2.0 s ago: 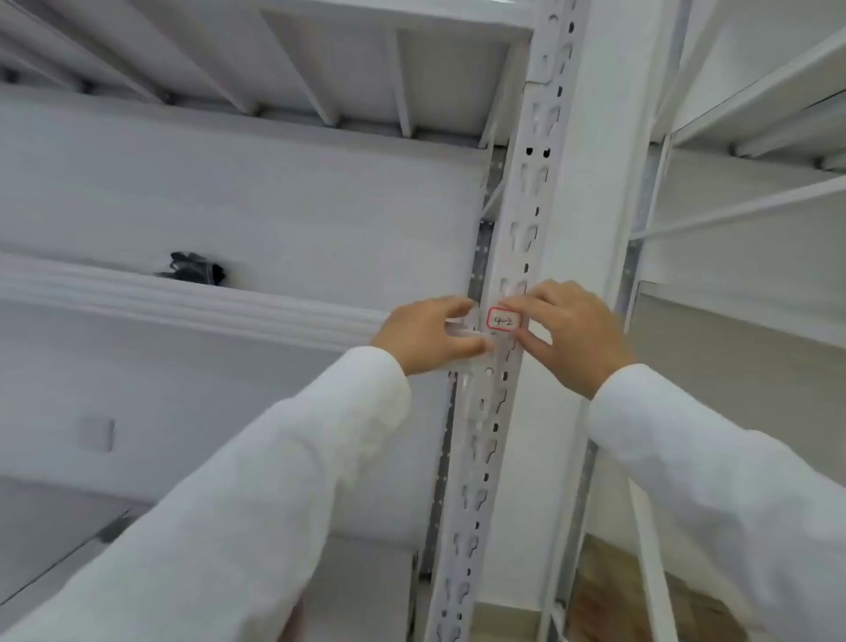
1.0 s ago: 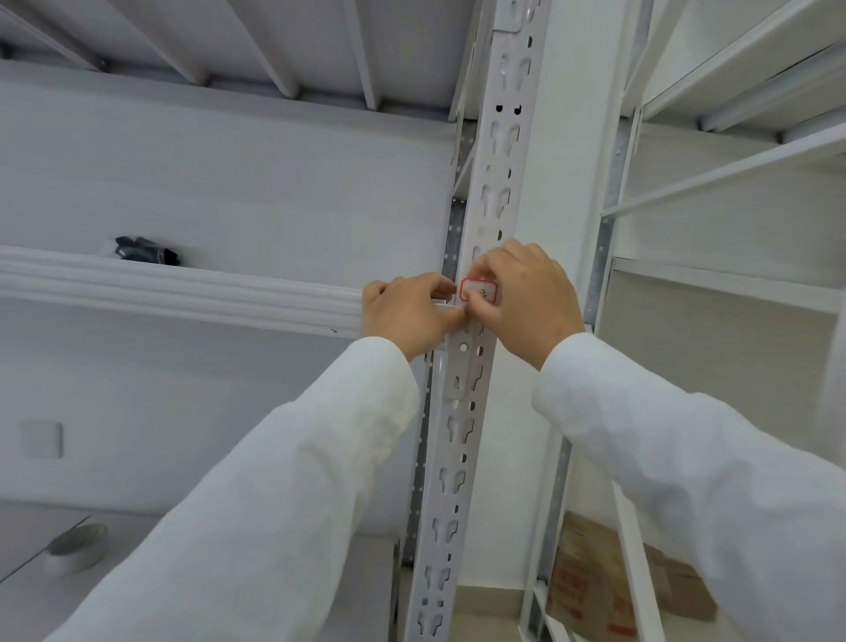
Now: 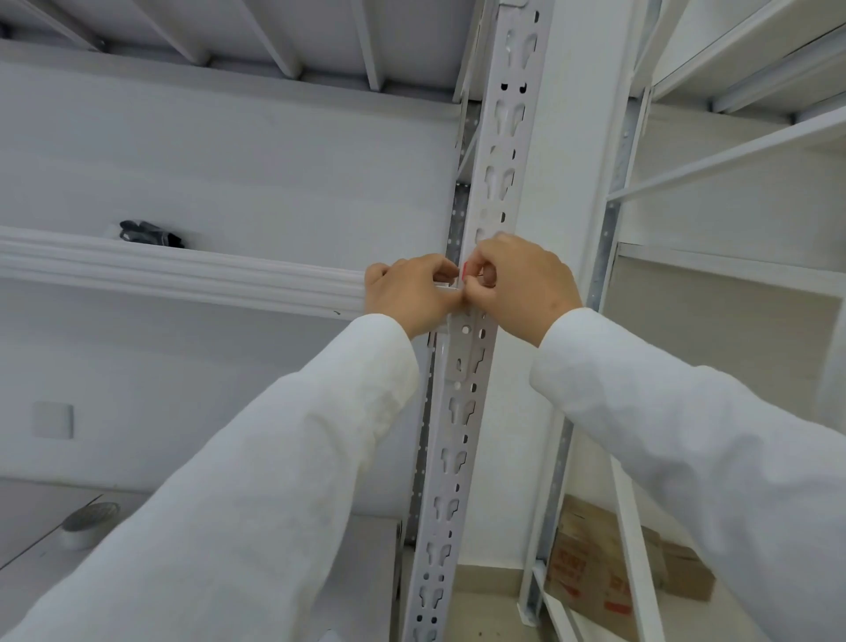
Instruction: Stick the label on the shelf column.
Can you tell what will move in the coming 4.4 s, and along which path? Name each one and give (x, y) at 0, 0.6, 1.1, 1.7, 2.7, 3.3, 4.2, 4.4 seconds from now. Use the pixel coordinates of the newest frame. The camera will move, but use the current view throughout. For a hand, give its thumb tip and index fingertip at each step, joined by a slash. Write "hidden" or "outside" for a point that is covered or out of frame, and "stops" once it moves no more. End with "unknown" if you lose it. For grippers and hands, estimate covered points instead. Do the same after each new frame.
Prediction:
right hand: (471, 272)/(468, 276) (474, 277)/(464, 277) (476, 267)/(474, 257) (469, 269)/(467, 267) (478, 271)/(476, 253) (471, 264)/(476, 265) (481, 246)/(483, 254) (476, 257)/(478, 256)

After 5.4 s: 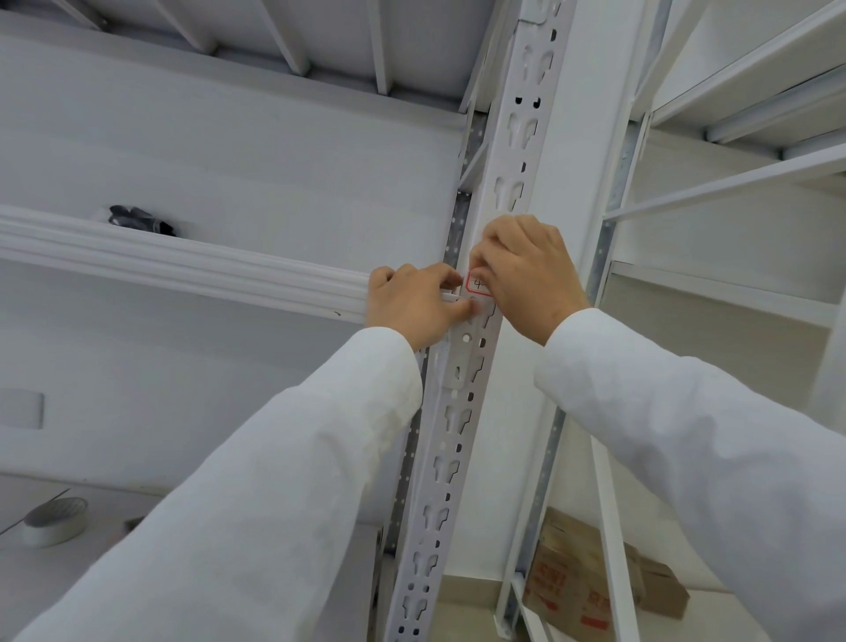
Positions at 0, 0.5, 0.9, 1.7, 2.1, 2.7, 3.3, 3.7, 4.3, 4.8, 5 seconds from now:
left hand: (484, 291)/(462, 277) (482, 290)/(461, 275) (483, 291)/(462, 276) (470, 287)/(463, 272) (470, 289)/(463, 274) (470, 296)/(464, 275) stops
right hand: (484, 259)/(484, 262) (482, 266)/(482, 262) (485, 260)/(484, 267) (476, 280)/(487, 274) (480, 282)/(490, 278) (475, 277)/(483, 274) (479, 284)/(485, 294) (478, 275)/(486, 277) (475, 272)/(483, 278) (467, 283)/(479, 280) (472, 276)/(482, 278)

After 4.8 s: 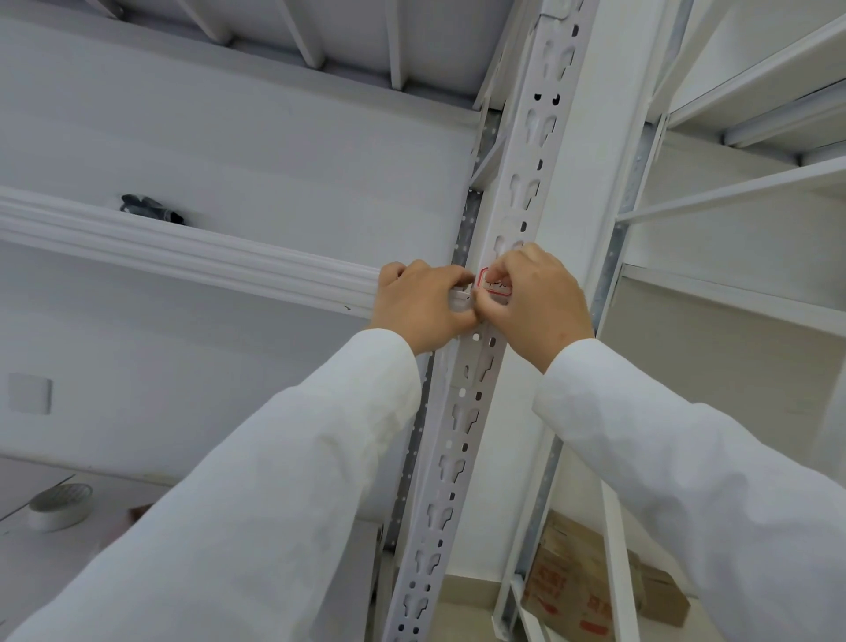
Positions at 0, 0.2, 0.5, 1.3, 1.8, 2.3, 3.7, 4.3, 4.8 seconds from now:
right hand: (479, 281)/(492, 278) (485, 274)/(494, 276) (487, 273)/(492, 282) (488, 272)/(483, 271) (485, 278)/(491, 267) (503, 258)/(509, 233) (518, 275)/(510, 274) (517, 279)/(510, 280) (511, 281)/(508, 280)

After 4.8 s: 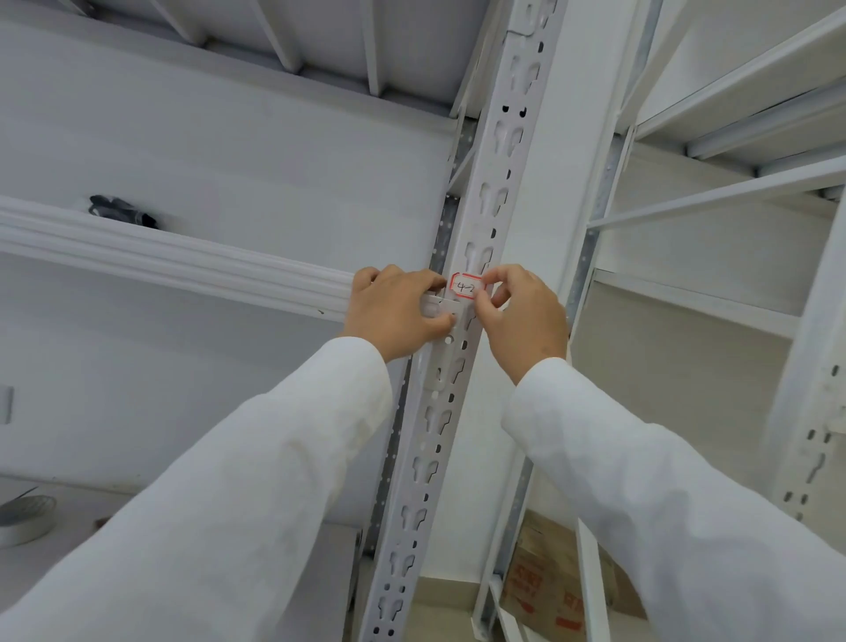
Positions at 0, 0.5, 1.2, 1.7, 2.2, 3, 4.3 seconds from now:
right hand: (482, 285)/(480, 285) (485, 283)/(481, 278) (487, 277)/(481, 280) (487, 281)/(481, 282) (481, 280)/(480, 284) (472, 300)/(471, 306) (496, 285)/(482, 280)

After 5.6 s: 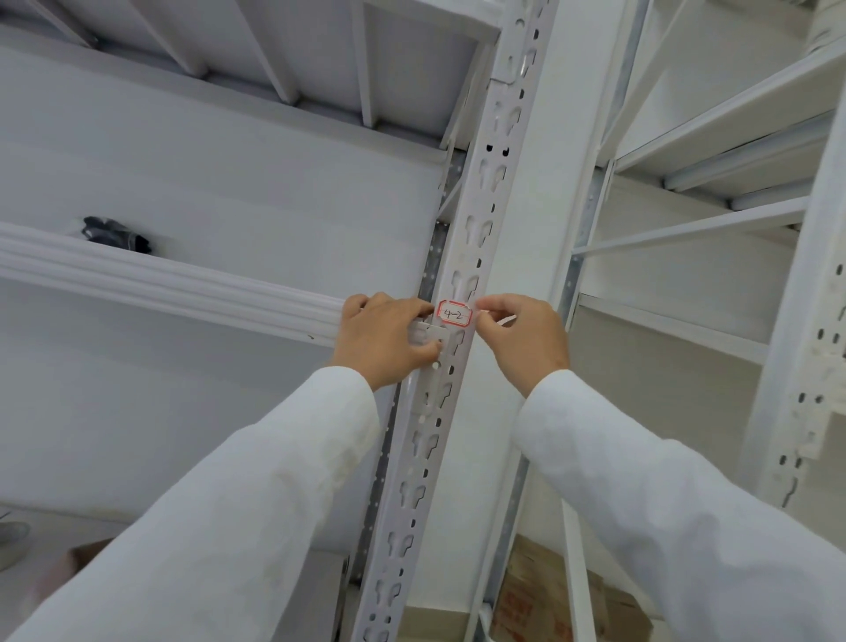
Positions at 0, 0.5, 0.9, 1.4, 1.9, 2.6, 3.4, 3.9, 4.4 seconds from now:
left hand: (442, 332)/(436, 302) (441, 333)/(436, 304) (443, 330)/(437, 301) (441, 330)/(436, 302) (440, 330)/(435, 302) (440, 330)/(435, 302) (469, 315)/(464, 323) (465, 310)/(448, 319) (448, 314)/(440, 328)
right hand: (480, 309)/(470, 305) (466, 329)/(453, 325) (464, 306)/(457, 303) (465, 308)/(459, 306) (457, 303)/(453, 304) (455, 326)/(458, 329) (469, 331)/(453, 328) stops

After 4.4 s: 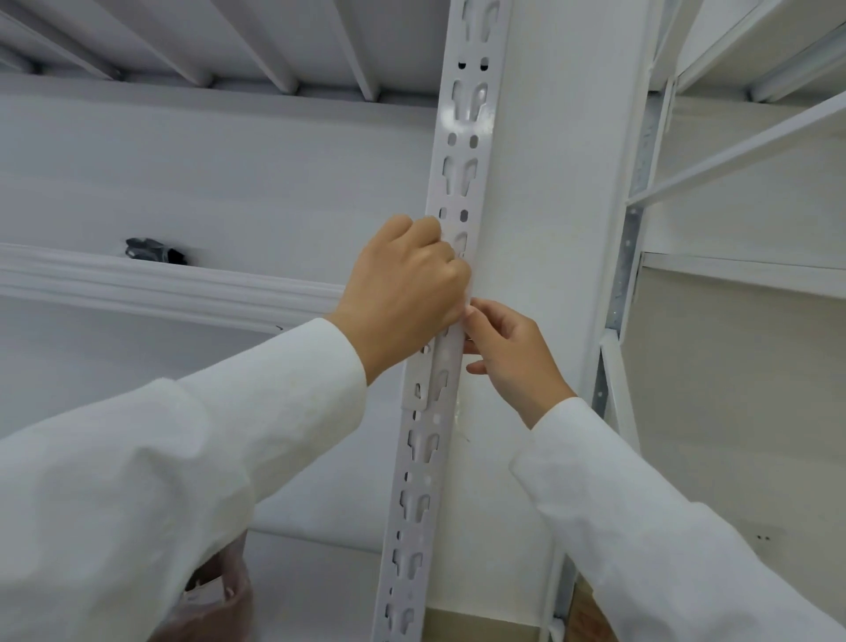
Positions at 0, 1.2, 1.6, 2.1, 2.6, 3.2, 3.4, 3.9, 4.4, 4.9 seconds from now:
left hand: (433, 284)/(422, 302) (449, 285)/(431, 292) (438, 284)/(421, 291) (445, 280)/(426, 289) (447, 276)/(423, 294) (444, 275)/(421, 293) (439, 279)/(424, 294) (445, 288)/(434, 289) (441, 279)/(429, 294) (445, 278)/(421, 296)

